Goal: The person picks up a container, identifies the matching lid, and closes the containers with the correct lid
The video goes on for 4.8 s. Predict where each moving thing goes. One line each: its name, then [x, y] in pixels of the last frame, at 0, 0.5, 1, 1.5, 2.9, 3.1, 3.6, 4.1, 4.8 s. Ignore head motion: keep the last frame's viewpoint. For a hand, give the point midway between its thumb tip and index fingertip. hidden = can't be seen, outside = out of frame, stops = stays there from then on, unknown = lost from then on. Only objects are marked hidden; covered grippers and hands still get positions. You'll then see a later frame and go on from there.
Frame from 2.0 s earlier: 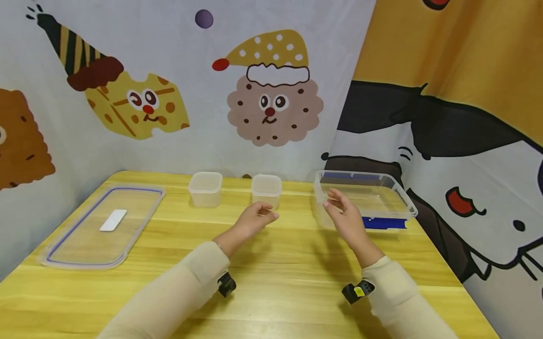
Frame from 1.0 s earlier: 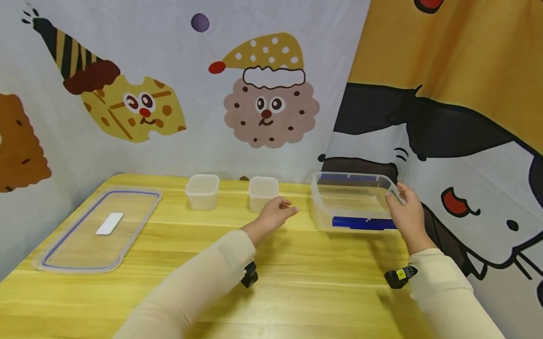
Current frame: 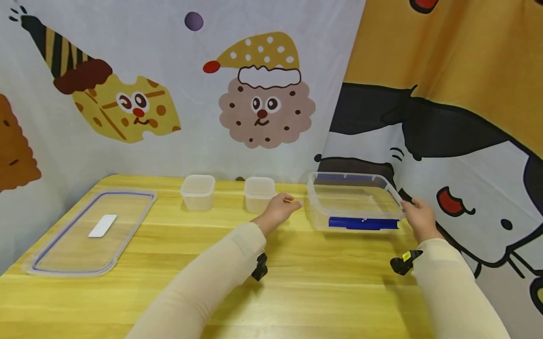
large clear container with blue latches: [353, 202] [353, 201] [352, 202] [350, 202] [346, 195] [340, 196] [322, 202] [295, 210] [279, 218]
left hand: [300, 201] [305, 203] [311, 207] [313, 208] [298, 203] [291, 204] [270, 213] [241, 223] [228, 232]
right hand: [416, 201] [408, 208] [407, 210] [405, 211] [410, 210] [400, 212] [387, 217] [359, 224] [340, 228]

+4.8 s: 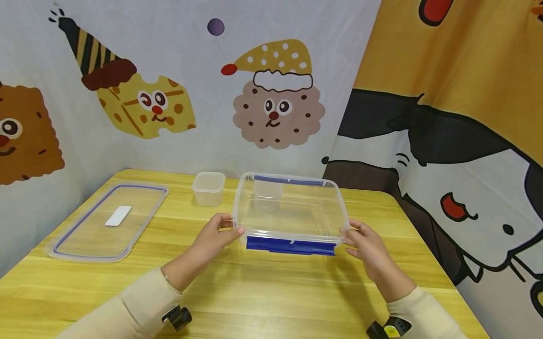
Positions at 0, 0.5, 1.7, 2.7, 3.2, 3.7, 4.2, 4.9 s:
large clear container with blue latches: [289, 213] [286, 211] [281, 218] [281, 225] [280, 228] stops
left hand: [239, 225] [237, 223] [233, 229] [231, 237] [231, 241] [230, 243] [226, 238] [226, 218]
right hand: [347, 226] [342, 224] [336, 229] [336, 235] [334, 239] [333, 240] [335, 238] [328, 229]

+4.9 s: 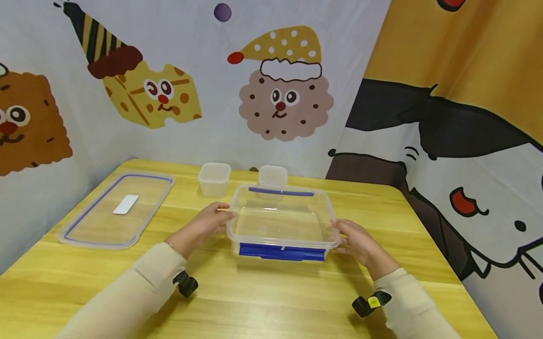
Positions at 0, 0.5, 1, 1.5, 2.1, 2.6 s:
large clear container with blue latches: [282, 222] [274, 224] stops
left hand: [232, 210] [224, 212] [221, 212] [207, 209] [152, 197] [108, 202]
right hand: [334, 223] [327, 224] stops

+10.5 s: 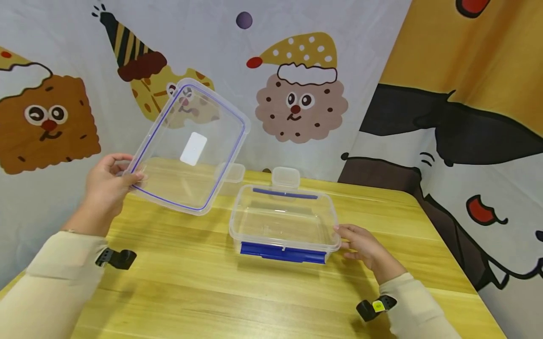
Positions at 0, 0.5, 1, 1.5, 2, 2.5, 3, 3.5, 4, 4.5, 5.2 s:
clear lid with blue seal: [192, 149] [209, 142] [231, 145] [246, 152] [258, 158] [271, 167] [279, 178] [285, 184] [285, 188] [286, 187] [294, 188]
left hand: [140, 167] [157, 158] [181, 158] [196, 161] [207, 164] [216, 173] [226, 180] [235, 187] [238, 195] [238, 196] [228, 180]
right hand: [336, 228] [348, 215] [355, 197] [347, 187] [332, 172] [329, 164] [326, 168] [330, 179] [331, 189] [335, 191] [343, 194]

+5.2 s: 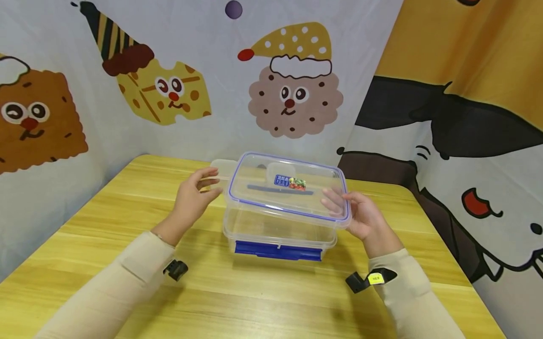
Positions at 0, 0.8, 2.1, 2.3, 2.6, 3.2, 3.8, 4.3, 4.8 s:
clear lid with blue seal: [288, 186] [289, 192] [284, 196] [284, 197] [284, 199] [283, 201] [282, 203] stops
left hand: [220, 179] [235, 184] [232, 190] [232, 191] [233, 192] [232, 194] stops
right hand: [338, 191] [338, 193] [332, 192] [331, 194] [330, 196] [330, 199] [329, 201] [329, 203] [328, 205]

